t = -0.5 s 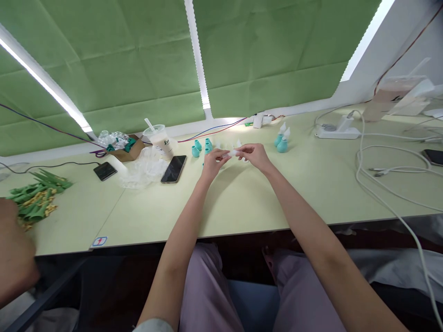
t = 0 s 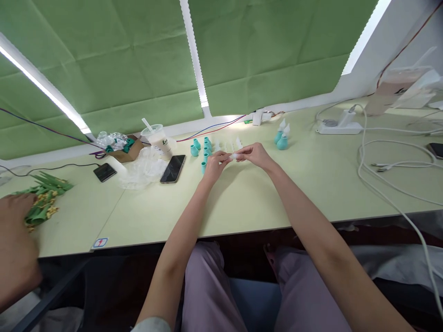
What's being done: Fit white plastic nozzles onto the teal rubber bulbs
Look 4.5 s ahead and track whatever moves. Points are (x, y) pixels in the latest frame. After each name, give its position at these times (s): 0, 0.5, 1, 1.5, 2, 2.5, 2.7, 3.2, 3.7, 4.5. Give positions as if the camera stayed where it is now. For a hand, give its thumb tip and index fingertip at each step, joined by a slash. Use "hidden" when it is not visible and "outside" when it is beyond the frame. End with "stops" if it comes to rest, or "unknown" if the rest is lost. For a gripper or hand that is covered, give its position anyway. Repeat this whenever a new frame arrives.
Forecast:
white plastic nozzle: (235, 157) (236, 150) (235, 153) (235, 150) (236, 149) (234, 156) (234, 158) (233, 160) (235, 162) (250, 147)
teal rubber bulb: (204, 168) (204, 168) (207, 167) (209, 167) (222, 157) (225, 160) (225, 162) (226, 163) (230, 164) (253, 160)
left hand: (233, 157)/(234, 156) (231, 153)/(232, 152) (227, 150)/(227, 147) (212, 166)/(206, 162) (231, 156)/(227, 158) (233, 161)/(229, 161) (233, 163)/(230, 161) (234, 164)/(230, 165) (236, 168)/(231, 166) (239, 155)/(233, 139)
right hand: (234, 156)/(233, 155) (233, 152)/(231, 149) (232, 154)/(233, 153) (236, 150)/(232, 148) (233, 150)/(234, 148) (233, 158)/(233, 156) (234, 161)/(232, 158) (234, 162)/(231, 160) (234, 165)/(232, 163) (251, 159)/(250, 155)

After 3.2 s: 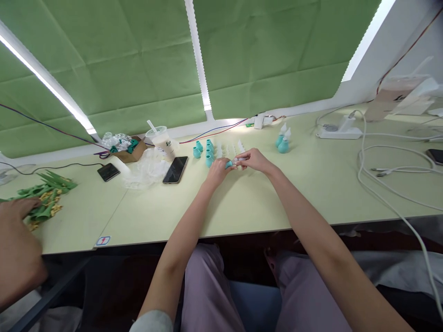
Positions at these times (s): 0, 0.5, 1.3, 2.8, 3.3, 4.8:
white plastic nozzle: (235, 162) (238, 164) (253, 149) (290, 139) (296, 141) (296, 141)
teal rubber bulb: (228, 165) (232, 166) (255, 162) (287, 150) (291, 154) (291, 154)
left hand: (237, 166)/(232, 167) (239, 170)/(233, 168) (242, 156)/(236, 141) (202, 239)/(198, 235) (209, 242)/(208, 235) outside
right hand: (236, 164)/(233, 162) (236, 167)/(234, 165) (253, 161)/(252, 157) (286, 153)/(293, 149) (306, 166)/(322, 156) (302, 312)/(293, 314)

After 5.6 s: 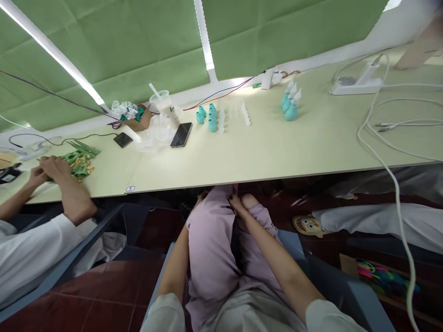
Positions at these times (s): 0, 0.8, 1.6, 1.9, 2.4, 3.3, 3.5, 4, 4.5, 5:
white plastic nozzle: (248, 122) (248, 122) (248, 122) (248, 122) (248, 122) (248, 122) (248, 122) (235, 115) (219, 116) (207, 117)
right hand: (223, 196)/(222, 197) (226, 237)/(227, 242) (245, 206)/(238, 210) (228, 120)/(223, 120) (217, 126)/(216, 121) (259, 105)/(255, 105) (245, 114)/(246, 117) (236, 111)/(237, 112) (232, 113)/(231, 115) (234, 118)/(236, 117)

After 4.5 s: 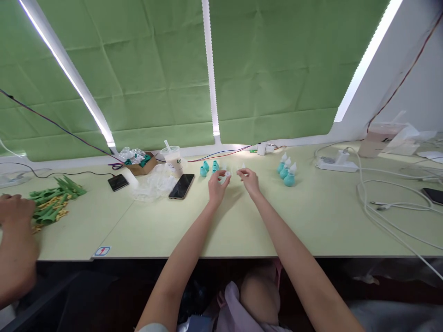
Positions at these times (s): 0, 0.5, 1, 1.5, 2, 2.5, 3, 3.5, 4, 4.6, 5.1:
white plastic nozzle: (228, 174) (215, 173) (229, 177) (230, 177) (230, 178) (232, 180) (234, 182) (234, 182) (231, 180) (229, 178) (233, 183)
left hand: (229, 177)/(227, 173) (217, 174)/(215, 173) (232, 179)/(228, 177) (232, 178)/(228, 177) (233, 179)/(229, 178) (232, 180)/(231, 181) (234, 182)/(234, 184) (233, 182)/(233, 184) (232, 179)/(231, 180) (229, 178)/(229, 180) (231, 182)/(233, 183)
right hand: (238, 172)/(237, 173) (238, 175)/(240, 174) (232, 172)/(231, 172) (232, 175)/(232, 173) (233, 176)/(233, 178) (234, 180)/(232, 177) (235, 183)/(234, 180) (235, 182)/(233, 180) (233, 180)/(232, 176) (231, 177)/(231, 176) (232, 182)/(233, 181)

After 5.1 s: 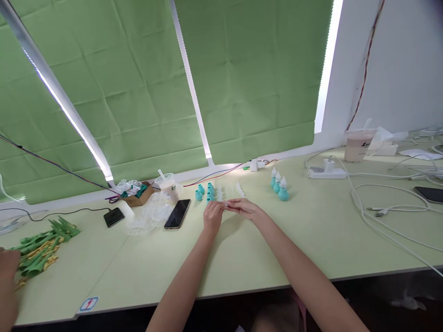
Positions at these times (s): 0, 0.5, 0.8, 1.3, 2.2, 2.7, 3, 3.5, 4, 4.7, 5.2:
white plastic nozzle: (226, 205) (225, 205) (222, 201) (224, 201) (251, 198) (263, 196) stops
translucent plastic nozzle base: hidden hidden hidden hidden (220, 210) (220, 210) (220, 207) (220, 199) (207, 198) (232, 210) (232, 211)
left hand: (224, 204)/(226, 205) (224, 206)/(227, 207) (221, 202)/(222, 202) (223, 203)/(223, 198) (210, 203)/(207, 197) (211, 203)/(208, 197) (211, 203)/(208, 195) (222, 200)/(223, 198) (205, 196)/(207, 193) (233, 206)/(237, 207) (233, 207)/(236, 211)
right hand: (226, 204)/(226, 203) (227, 206)/(225, 202) (224, 201)/(221, 198) (226, 198)/(223, 196) (264, 197)/(262, 187) (230, 201)/(225, 198) (222, 210)/(217, 205) (226, 195)/(227, 190) (230, 196)/(229, 197) (235, 199)/(234, 202) (234, 204)/(235, 206)

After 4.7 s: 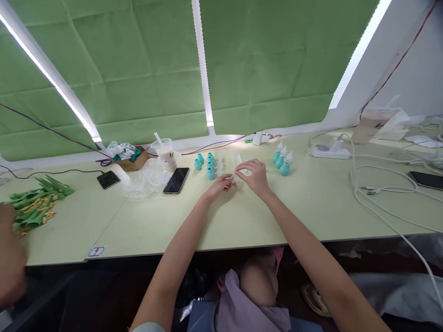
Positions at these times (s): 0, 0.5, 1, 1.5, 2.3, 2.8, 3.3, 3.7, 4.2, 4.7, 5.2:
white plastic nozzle: (264, 169) (264, 169) (264, 169) (264, 169) (264, 169) (264, 169) (264, 169) (264, 169) (264, 168) (250, 164) (238, 172)
right hand: (237, 169)/(236, 172) (235, 174)/(236, 176) (233, 174)/(234, 176) (234, 175)/(233, 174) (266, 159)/(263, 158) (235, 175)/(234, 172) (235, 178)/(233, 174) (236, 175)/(232, 175) (264, 170)/(264, 161) (251, 164)/(249, 162) (238, 174)/(238, 171)

